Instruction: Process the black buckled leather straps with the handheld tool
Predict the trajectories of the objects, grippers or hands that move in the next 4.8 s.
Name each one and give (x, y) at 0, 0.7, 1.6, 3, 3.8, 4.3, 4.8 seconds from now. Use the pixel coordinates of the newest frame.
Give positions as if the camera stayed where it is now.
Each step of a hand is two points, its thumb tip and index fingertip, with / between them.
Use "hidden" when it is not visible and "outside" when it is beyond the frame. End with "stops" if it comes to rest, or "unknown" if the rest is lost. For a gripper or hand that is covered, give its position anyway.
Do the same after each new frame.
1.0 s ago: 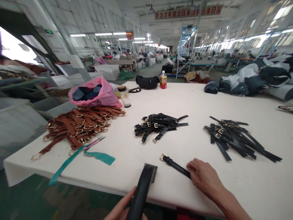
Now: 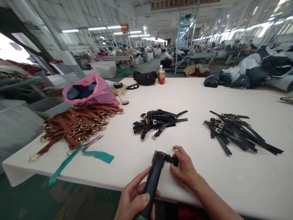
black handheld trimmer with hose: (152, 182) (152, 177) (153, 175) (146, 178) (152, 174) (152, 170) (148, 180)
left hand: (150, 192)/(152, 168) (152, 181)/(154, 159) (152, 181)/(154, 161) (142, 188)/(144, 164) (150, 179)/(153, 158) (151, 172)/(154, 155) (146, 186)/(151, 165)

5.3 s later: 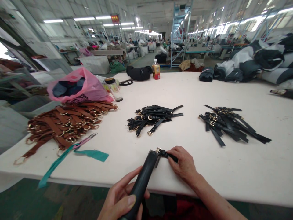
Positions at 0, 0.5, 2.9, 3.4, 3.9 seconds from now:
black leather strap with gold buckle: (173, 157) (174, 158) (165, 154) stops
black handheld trimmer with hose: (143, 180) (140, 177) hidden outside outside
right hand: (171, 158)/(166, 153) (171, 158)/(167, 153) (163, 152)/(164, 156) stops

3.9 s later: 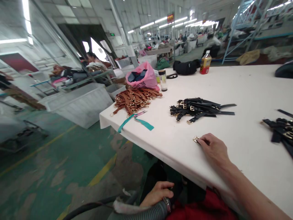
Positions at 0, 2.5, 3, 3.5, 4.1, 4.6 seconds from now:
pink thread snips with teal ribbon: (140, 114) (140, 114) (140, 114) (143, 115) (145, 111) (186, 143)

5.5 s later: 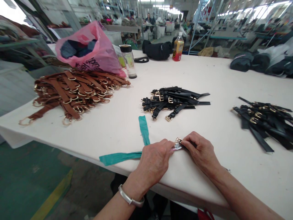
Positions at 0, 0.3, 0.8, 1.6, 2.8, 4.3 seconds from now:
black leather strap with gold buckle: (190, 144) (189, 145) (201, 155) (194, 159) (192, 157) (181, 155)
pink thread snips with teal ribbon: (174, 148) (174, 148) (170, 145) (166, 148) (178, 160) (172, 160)
left hand: (173, 149)/(177, 149) (173, 150)/(176, 151) (171, 148)/(174, 147) (167, 150)/(168, 146) (175, 167)/(177, 158) (168, 165)/(175, 157)
right hand: (183, 141)/(183, 145) (186, 138)/(186, 145) (217, 148)/(223, 158) (192, 162)/(193, 161) (188, 155)/(188, 159) (182, 152)/(181, 156)

